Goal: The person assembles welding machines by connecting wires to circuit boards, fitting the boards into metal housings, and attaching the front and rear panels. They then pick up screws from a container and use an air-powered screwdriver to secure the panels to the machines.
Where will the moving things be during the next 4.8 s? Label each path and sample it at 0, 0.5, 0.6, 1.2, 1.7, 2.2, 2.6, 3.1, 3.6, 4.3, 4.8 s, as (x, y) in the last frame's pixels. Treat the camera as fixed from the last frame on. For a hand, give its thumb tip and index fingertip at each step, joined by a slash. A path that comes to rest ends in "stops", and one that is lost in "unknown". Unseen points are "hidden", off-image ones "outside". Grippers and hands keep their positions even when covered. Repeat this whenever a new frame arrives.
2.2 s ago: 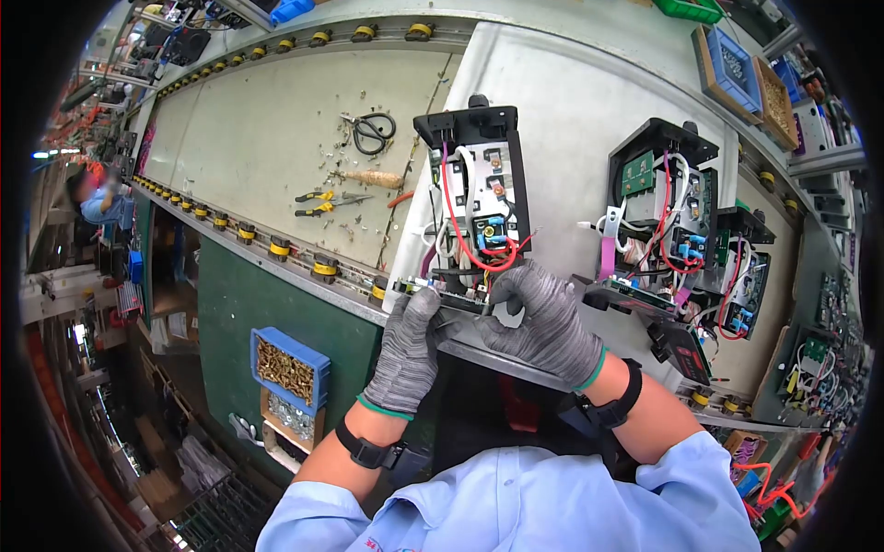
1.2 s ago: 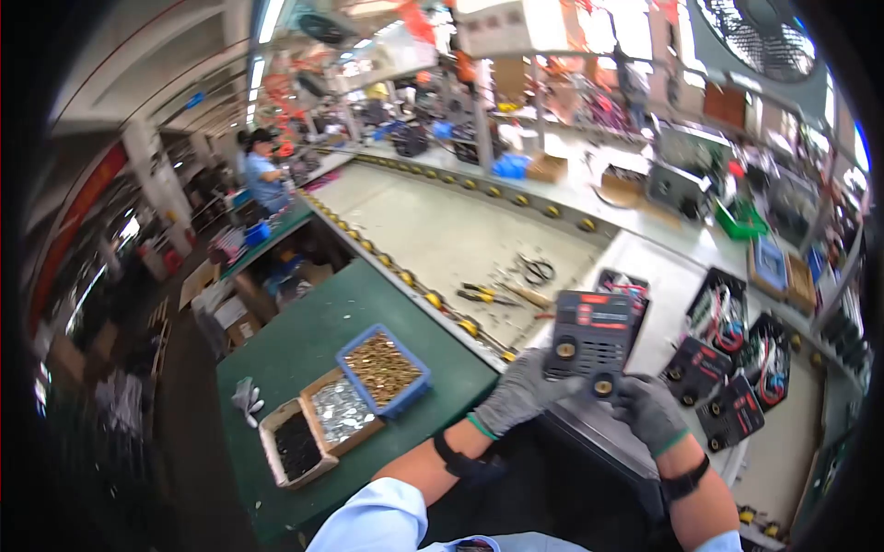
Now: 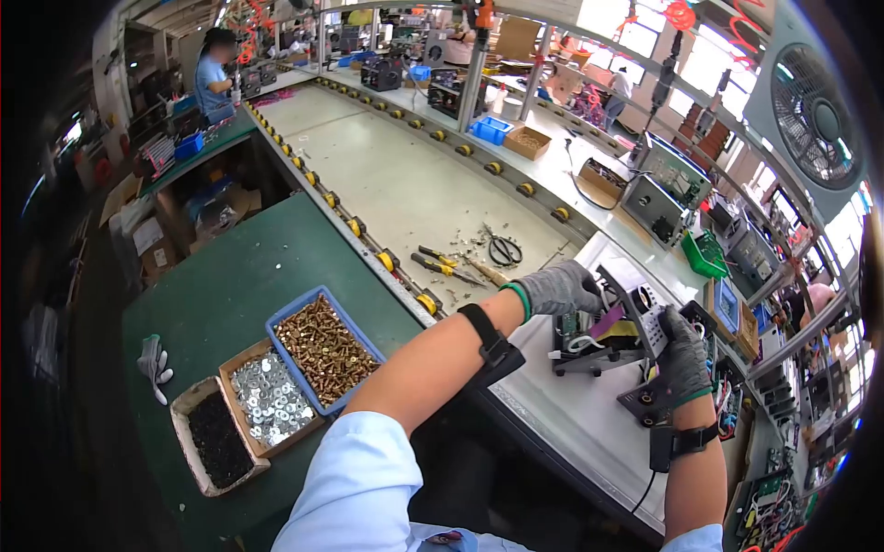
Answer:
grey welding machine: (610, 323) (611, 334) (612, 335) (605, 323) (607, 326) (613, 324) (610, 324) (613, 328) (617, 333) (605, 328) (595, 312)
left hand: (596, 309)/(592, 298) (606, 320)/(608, 303) (608, 319)/(608, 304) (594, 285)/(592, 274) (577, 277)/(574, 269) (595, 330)/(589, 309) (596, 310)/(597, 295) (593, 315)/(597, 299) (581, 334)/(577, 323) (592, 269)/(588, 264) (576, 299)/(560, 290)
right hand: (672, 308)/(660, 311) (673, 306)/(659, 309) (671, 308)/(659, 312) (670, 310)/(655, 313) (655, 333)/(650, 339) (658, 335)/(651, 337) (660, 337)/(647, 329) (662, 335)/(649, 326) (666, 340)/(647, 325) (658, 326)/(643, 320) (636, 314)/(627, 321)

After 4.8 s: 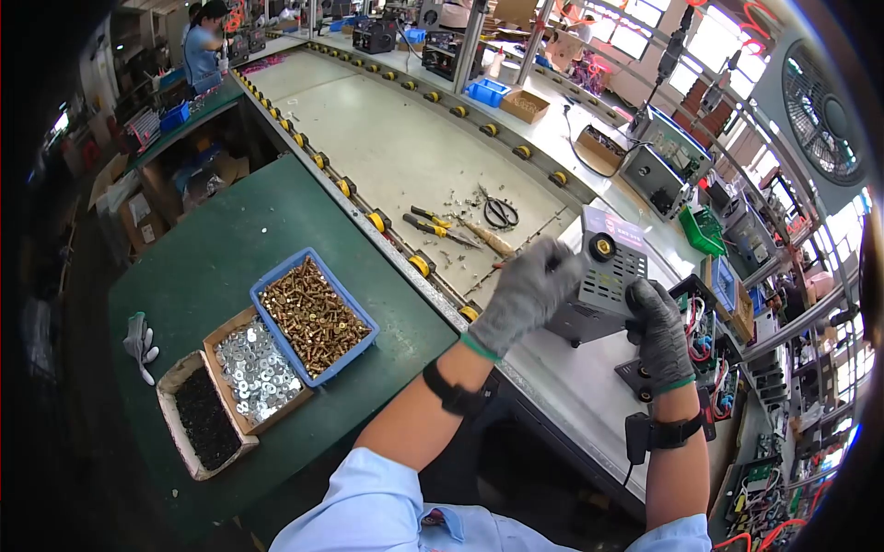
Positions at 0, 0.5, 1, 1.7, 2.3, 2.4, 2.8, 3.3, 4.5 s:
grey welding machine: (597, 279) (594, 285) (587, 281) (578, 273) stops
grey welding machine: (716, 386) (716, 386) (716, 386) (716, 386) (699, 391) (702, 389) (718, 429) (732, 396) (749, 416)
left hand: (581, 263)/(563, 253) (589, 269)/(574, 278) (585, 279)/(575, 283) (625, 428)/(623, 411) (660, 431)/(660, 397) (662, 430)/(657, 395) (686, 457)/(687, 433) (734, 395)/(711, 391) (728, 444)/(727, 420)
right hand: (643, 282)/(632, 289) (641, 284)/(632, 284) (650, 296)/(639, 293) (697, 465)/(693, 456) (673, 434)/(672, 430) (680, 433)/(676, 432) (695, 466)/(688, 474) (759, 421)/(743, 422) (757, 438)/(743, 437)

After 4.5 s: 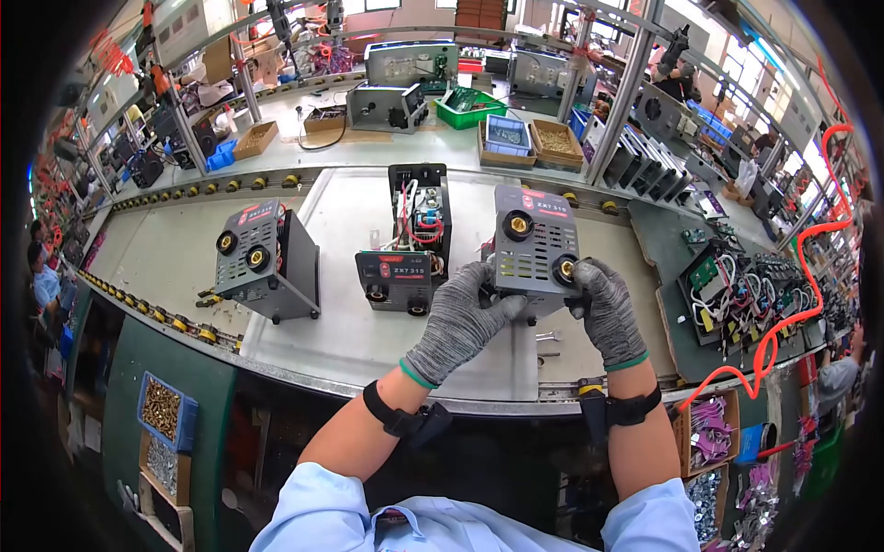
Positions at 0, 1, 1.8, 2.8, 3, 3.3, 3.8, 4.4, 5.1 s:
grey welding machine: (535, 251) (510, 256) (519, 286) (513, 275) (514, 275) (516, 274) (512, 264) (507, 251) (497, 245)
left hand: (524, 304)/(507, 277) (519, 299)/(501, 294) (489, 283)/(473, 272) (451, 235)/(445, 228) (485, 282)/(478, 270) (494, 267)/(495, 252) (484, 285)/(475, 278) (479, 269)/(475, 277) (366, 321)/(349, 304)
right hand: (580, 266)/(568, 275) (576, 253)/(559, 256) (592, 269)/(563, 256) (584, 255)/(559, 252) (581, 255)/(556, 251) (581, 255)/(561, 254) (576, 260)/(564, 259) (552, 249)/(541, 255) (394, 326)/(393, 315)

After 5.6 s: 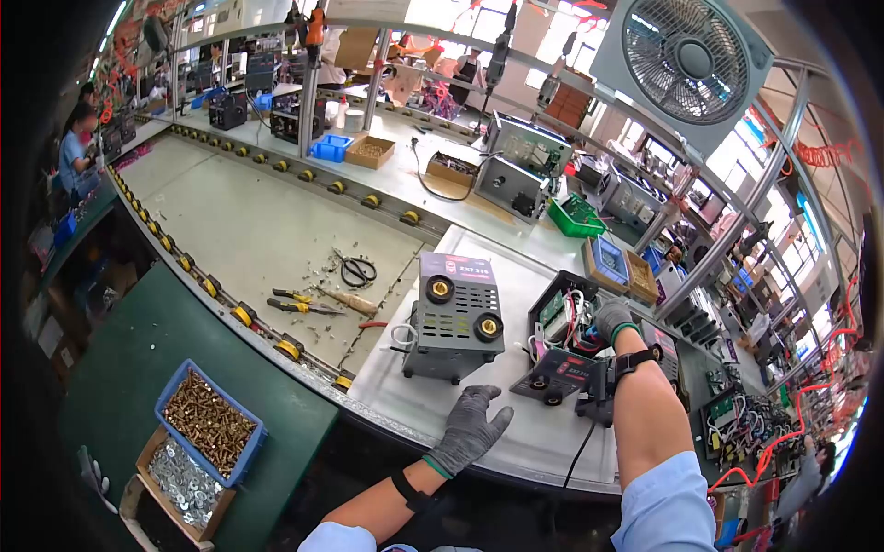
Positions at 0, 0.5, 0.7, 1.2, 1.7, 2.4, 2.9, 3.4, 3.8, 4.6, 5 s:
grey welding machine: (566, 335) (545, 346) (534, 367) (521, 358) (552, 375) (572, 339) (567, 358) (559, 350) stops
left hand: (509, 412)/(496, 391) (518, 412)/(493, 372) (507, 433)/(486, 396) (493, 424)/(486, 404) (553, 434)/(544, 409) (571, 372)/(555, 359) (552, 399)/(552, 378) (550, 340)/(545, 327) (551, 388)/(538, 372) (562, 372)/(546, 366) (549, 356)/(540, 359)
right hand: (594, 317)/(599, 316) (580, 321)/(584, 320) (577, 338)/(580, 348) (543, 405)/(535, 402) (586, 407)/(580, 415) (609, 345)/(598, 340) (623, 346)/(607, 339) (614, 355)/(601, 339) (612, 352)/(599, 338) (608, 352)/(594, 329) (602, 354)/(595, 329)

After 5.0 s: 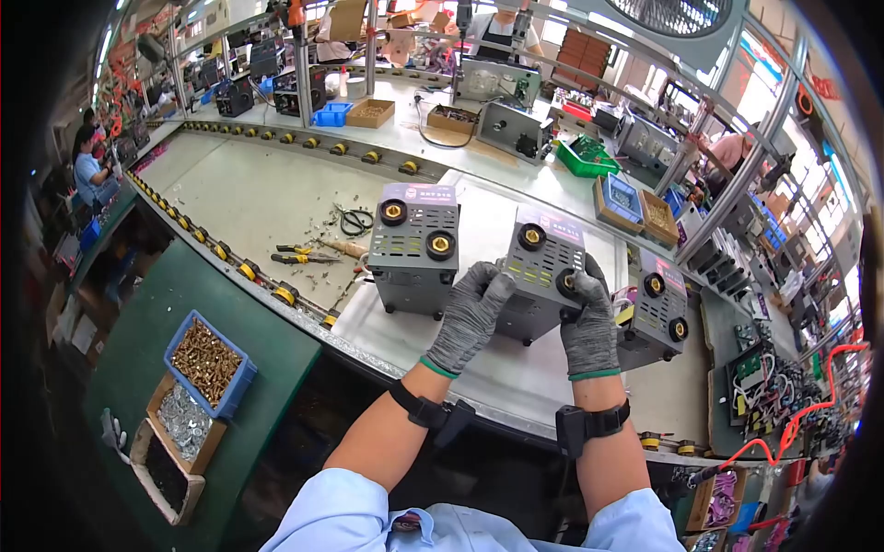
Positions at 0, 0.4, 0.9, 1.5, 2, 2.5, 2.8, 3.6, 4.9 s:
small black screws: hidden hidden hidden hidden hidden hidden hidden (139, 475) (414, 328)
left hand: (511, 277)/(507, 283) (512, 278)/(505, 286) (428, 412)/(400, 371) (167, 473)/(164, 461) (148, 463)/(153, 462) (137, 460)/(143, 464) (136, 463)/(139, 468) (126, 449)/(135, 454) (406, 314)/(415, 326)
right hand: (580, 279)/(578, 254) (582, 279)/(583, 256) (581, 301)/(591, 278) (660, 481)/(665, 467) (679, 476)/(687, 463) (686, 457)/(681, 450) (676, 466)/(688, 453) (662, 458)/(671, 434) (476, 462)/(470, 458)

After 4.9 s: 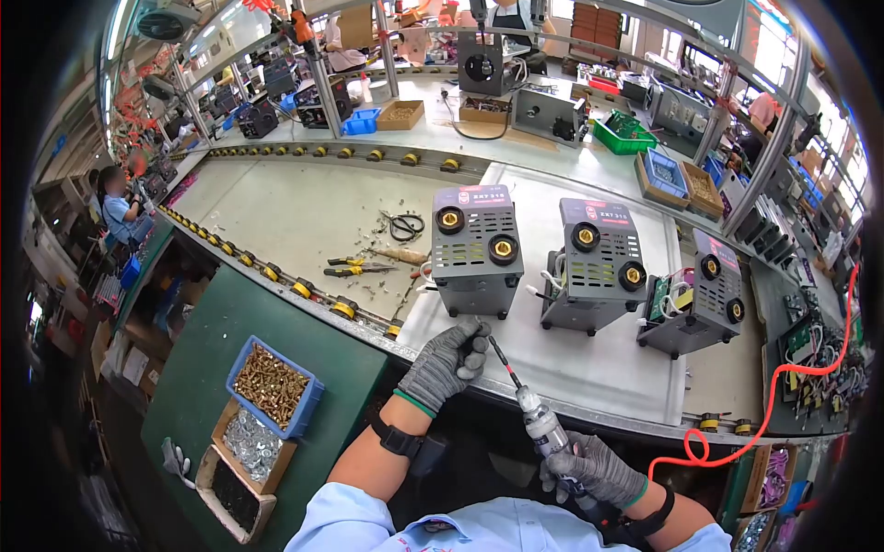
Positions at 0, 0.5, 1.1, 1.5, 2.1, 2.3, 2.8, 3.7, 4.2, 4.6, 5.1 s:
air-powered screwdriver: (548, 433) (543, 437) (537, 439) (535, 443) (525, 427) (533, 426) (531, 432) (589, 448) (595, 445) (578, 454) (570, 455)
small black screws: (482, 333) (470, 345) (443, 286) (462, 288) (470, 285) (473, 282) (473, 281) (531, 339) (520, 333) (512, 340) (514, 352)
left hand: (473, 320)/(483, 331) (469, 331)/(471, 344) (435, 265)/(433, 275) (464, 268)/(460, 281) (467, 271)/(465, 279) (469, 271)/(463, 284) (471, 270)/(473, 284) (524, 337)/(529, 342) (521, 324)/(525, 327) (505, 327)/(513, 334) (520, 337)/(513, 352)
right hand: (553, 461)/(545, 456) (549, 459)/(542, 460) (546, 470)/(531, 467) (544, 462)/(520, 460) (521, 440)/(506, 444) (544, 431)/(511, 444) (539, 431)/(504, 443) (594, 463)/(571, 463) (593, 464)/(582, 464) (577, 478)/(567, 468) (578, 477)/(559, 473)

